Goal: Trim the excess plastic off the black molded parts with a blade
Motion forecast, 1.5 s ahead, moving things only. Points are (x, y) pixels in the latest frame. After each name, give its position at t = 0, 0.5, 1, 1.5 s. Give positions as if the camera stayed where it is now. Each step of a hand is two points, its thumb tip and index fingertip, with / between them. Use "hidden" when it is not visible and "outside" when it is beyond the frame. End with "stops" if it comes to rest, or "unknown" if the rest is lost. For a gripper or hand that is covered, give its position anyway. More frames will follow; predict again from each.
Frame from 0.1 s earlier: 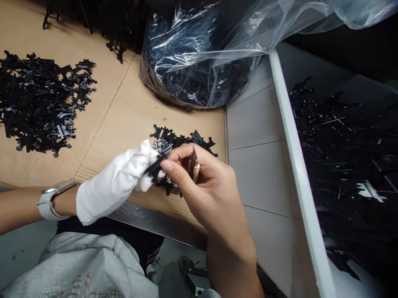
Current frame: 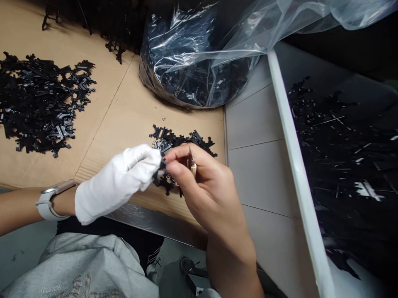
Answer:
small trimming knife: (192, 164) (175, 163) (187, 154) (169, 176)
black molded plastic part: (162, 166) (153, 158) (152, 163) (148, 156)
right hand: (163, 155)/(164, 167) (162, 166)/(150, 152) (173, 159)/(165, 146) (147, 177)/(146, 163)

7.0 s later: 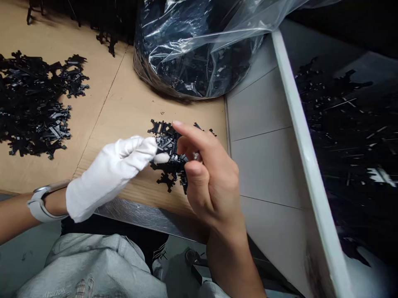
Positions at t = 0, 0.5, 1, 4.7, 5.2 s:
small trimming knife: (195, 156) (175, 161) (183, 160) hidden (181, 176)
left hand: (155, 144)/(149, 163) (152, 149)/(145, 160) (149, 148)/(140, 159) unknown
right hand: (189, 166)/(163, 126) (165, 162)/(147, 148) (172, 160)/(163, 145) (143, 181)/(133, 158) (139, 183)/(140, 162)

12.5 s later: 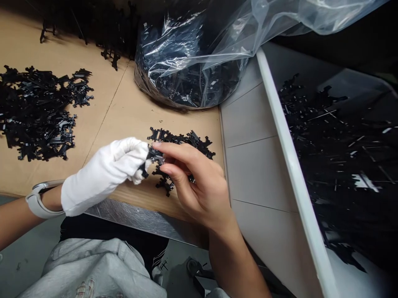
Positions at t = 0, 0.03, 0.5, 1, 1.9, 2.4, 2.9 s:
small trimming knife: (168, 162) (168, 162) (173, 163) (166, 159) (109, 135) (79, 132) (137, 115)
left hand: (145, 153)/(139, 163) (145, 153)/(139, 163) (145, 148)/(135, 162) (147, 144)/(139, 159) unknown
right hand: (156, 162)/(144, 152) (156, 161)/(144, 152) (161, 164)/(156, 151) (159, 162)/(155, 154) (96, 145)/(103, 140) (87, 143)/(83, 142) (118, 129)/(118, 133)

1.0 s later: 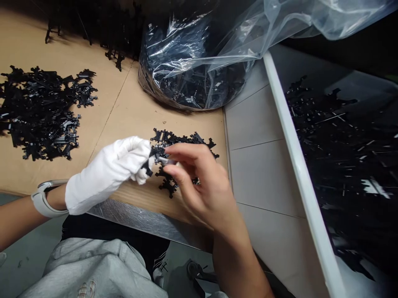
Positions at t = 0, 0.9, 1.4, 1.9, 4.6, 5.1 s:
small trimming knife: (169, 161) (112, 136) (81, 133) (140, 117) hidden (179, 172)
black molded plastic part: hidden hidden hidden (122, 131) (151, 168) (152, 171)
right hand: (162, 165)/(159, 156) (98, 146)/(106, 141) (89, 144)/(85, 142) (121, 130)/(122, 134) (142, 178)/(129, 155) (146, 168)/(141, 158)

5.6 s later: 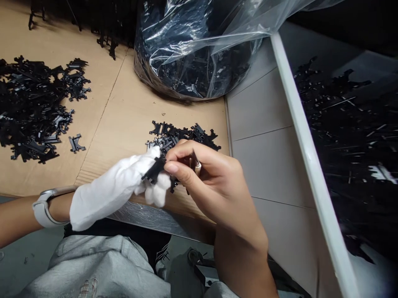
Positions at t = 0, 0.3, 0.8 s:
small trimming knife: (196, 164) (198, 163) (181, 165)
black molded plastic part: (155, 169) (166, 160) (159, 162)
right hand: (157, 158)/(163, 171) (163, 157)/(170, 172) (171, 171)/(153, 155)

